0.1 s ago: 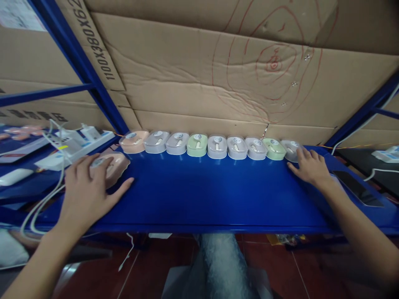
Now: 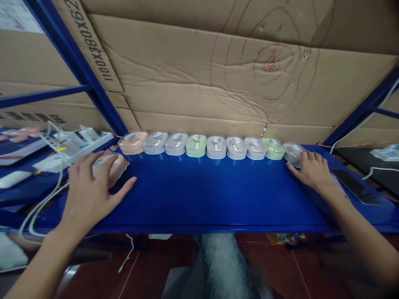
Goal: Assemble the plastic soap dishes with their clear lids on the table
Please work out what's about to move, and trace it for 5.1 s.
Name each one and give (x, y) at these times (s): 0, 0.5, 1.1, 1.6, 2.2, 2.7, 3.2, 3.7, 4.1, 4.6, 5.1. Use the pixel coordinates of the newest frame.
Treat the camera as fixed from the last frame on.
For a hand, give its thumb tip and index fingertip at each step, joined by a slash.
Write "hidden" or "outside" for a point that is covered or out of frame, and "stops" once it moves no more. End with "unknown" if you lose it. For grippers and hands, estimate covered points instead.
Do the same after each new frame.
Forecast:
gray soap dish shell: (294, 154) (277, 174) (222, 175) (224, 175) (215, 173) (216, 173) (219, 175) (219, 174) (219, 172) (229, 156) (224, 162)
clear lid with sticker: (294, 150) (277, 170) (222, 171) (224, 170) (247, 167) (246, 166) (253, 168) stops
cream soap dish base: hidden (277, 178) (223, 179) (224, 179) (215, 177) (216, 178) stops
left hand: (133, 176)/(120, 154) (200, 174)/(201, 154) (222, 190)/(225, 159) (222, 193)/(223, 154) (212, 189)/(216, 167) (214, 190)/(218, 162) (219, 191)/(221, 159) (218, 190)/(219, 156) (218, 189)/(217, 153) (219, 189)/(214, 149) (216, 189)/(217, 150)
right hand: (287, 163)/(299, 155) (279, 183)/(280, 166) (221, 186)/(218, 166) (223, 184)/(222, 164) (247, 178)/(244, 162) (240, 174)/(240, 160) (222, 189)/(217, 168) (222, 186)/(217, 169) (222, 186)/(218, 168) (234, 166)/(229, 155) (230, 172)/(226, 160)

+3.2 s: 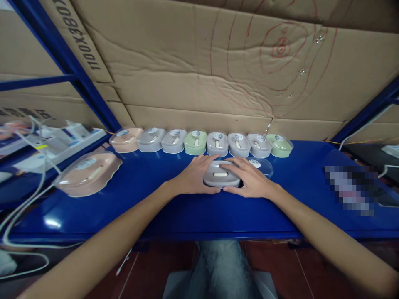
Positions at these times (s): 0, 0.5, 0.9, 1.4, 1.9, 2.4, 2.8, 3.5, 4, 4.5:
gray soap dish shell: (221, 175) (221, 174) (221, 171) (232, 154) (227, 161) (223, 168) (221, 170) stops
left hand: (221, 193)/(223, 157) (220, 191)/(220, 154) (220, 191)/(218, 150) (221, 191)/(215, 146) (218, 190)/(218, 148) (217, 190)/(214, 145) (218, 190)/(218, 148) (217, 191)/(221, 157) (218, 191)/(220, 160) (219, 191)/(220, 162)
right hand: (224, 191)/(219, 167) (224, 187)/(219, 168) (225, 187)/(219, 167) (238, 165)/(232, 152) (233, 171)/(228, 158) (227, 181)/(223, 163) (226, 185)/(220, 166) stops

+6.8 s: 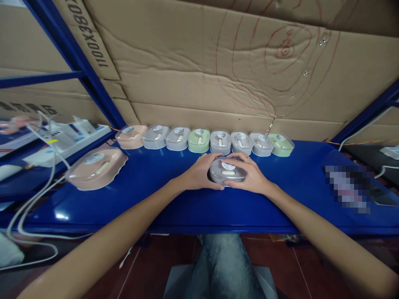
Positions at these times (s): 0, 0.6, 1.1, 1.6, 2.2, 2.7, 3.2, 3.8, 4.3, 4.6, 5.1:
gray soap dish shell: (228, 172) (229, 173) (224, 174) (156, 168) (135, 167) (134, 166) (131, 168) (128, 170) stops
clear lid with sticker: (228, 168) (229, 168) (224, 169) (155, 163) (134, 162) (132, 161) (129, 163) (126, 166) stops
cream soap dish base: (228, 176) (229, 177) (224, 178) (158, 172) (137, 171) (135, 170) (132, 172) stops
green soap dish shell: (281, 145) (281, 145) (281, 145) (281, 145) (281, 145) (281, 145) (281, 145) (281, 145) (281, 145) (279, 145) (290, 157)
clear lid with sticker: (281, 140) (281, 140) (281, 140) (281, 140) (281, 140) (281, 140) (281, 140) (281, 140) (281, 140) (280, 140) (292, 153)
left hand: (224, 189)/(226, 156) (229, 188)/(235, 159) (214, 188)/(228, 170) (160, 179)/(161, 160) (142, 176)/(137, 158) (140, 169)/(121, 154) unknown
right hand: (224, 184)/(221, 161) (227, 177)/(231, 160) (243, 151)/(232, 153) (241, 152)/(230, 156) (241, 152)/(230, 159) (240, 153)/(230, 160) (240, 153)/(230, 160) (240, 153)/(230, 161) (244, 159)/(237, 157) (271, 155)/(276, 138) (286, 163)/(296, 154)

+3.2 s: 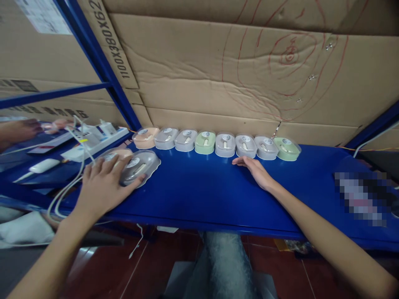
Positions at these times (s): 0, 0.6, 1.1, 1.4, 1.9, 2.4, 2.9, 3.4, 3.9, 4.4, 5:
green soap dish shell: (287, 149) (287, 149) (287, 149) (284, 149) (296, 162) (267, 179) (236, 173) (235, 174) stops
clear lid with sticker: (287, 145) (287, 145) (287, 145) (285, 144) (297, 157) (268, 174) (236, 168) (235, 169) (237, 168) (243, 161) (246, 158)
cream soap dish base: hidden hidden hidden hidden (295, 166) (266, 182) (235, 177) (234, 178) stops
right hand: (243, 155)/(233, 162) (243, 155)/(233, 163) (246, 162)/(240, 159) (275, 159)/(281, 142) (291, 167)/(303, 158) (268, 189)/(266, 165) (237, 189)/(229, 160) (235, 190)/(230, 161) (237, 184)/(232, 160) (242, 169)/(236, 158) (248, 162)/(244, 154)

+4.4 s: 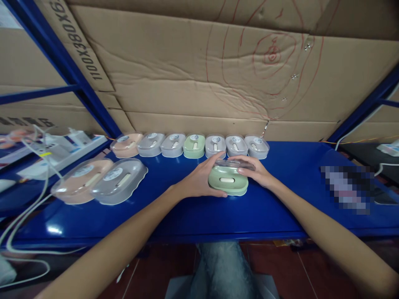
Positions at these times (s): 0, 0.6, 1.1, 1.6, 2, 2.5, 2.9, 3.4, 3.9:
green soap dish shell: (228, 180) (228, 180) (222, 176) (221, 175) (223, 175) (223, 176) (224, 175) (225, 173) (244, 149)
clear lid with sticker: (235, 164) (238, 160) (263, 164) (259, 168) stops
cream soap dish base: (228, 184) (228, 184) (222, 180) (221, 179) (222, 179) (223, 179) (223, 179) (225, 184) (224, 178)
left hand: (229, 199)/(227, 151) (229, 199)/(225, 149) (223, 193)/(223, 156) (221, 194)/(221, 157) (223, 193)/(226, 158) (222, 192)/(226, 161) (222, 193)/(225, 155) (224, 195)/(221, 150) (221, 194)/(221, 150)
right hand: (235, 172)/(228, 160) (240, 163)/(235, 156) (264, 169)/(255, 158) (264, 181)/(253, 159) (232, 185)/(227, 154) (222, 191)/(216, 169) (223, 190)/(217, 171) (228, 182)/(223, 165) (257, 142)/(240, 144)

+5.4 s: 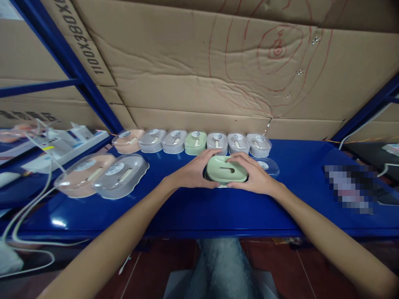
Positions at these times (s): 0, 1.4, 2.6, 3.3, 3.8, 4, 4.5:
clear lid with sticker: (264, 167) (264, 167) (257, 166) (235, 165) (233, 169) stops
cream soap dish base: (224, 184) (225, 178) (225, 178) (232, 178) stops
left hand: (221, 188)/(225, 153) (219, 192)/(226, 168) (220, 190)/(225, 164) (229, 189)/(226, 152) stops
right hand: (227, 187)/(225, 163) (225, 191)/(223, 172) (254, 177)/(248, 161) (231, 178)/(227, 157) (228, 182)/(222, 163) stops

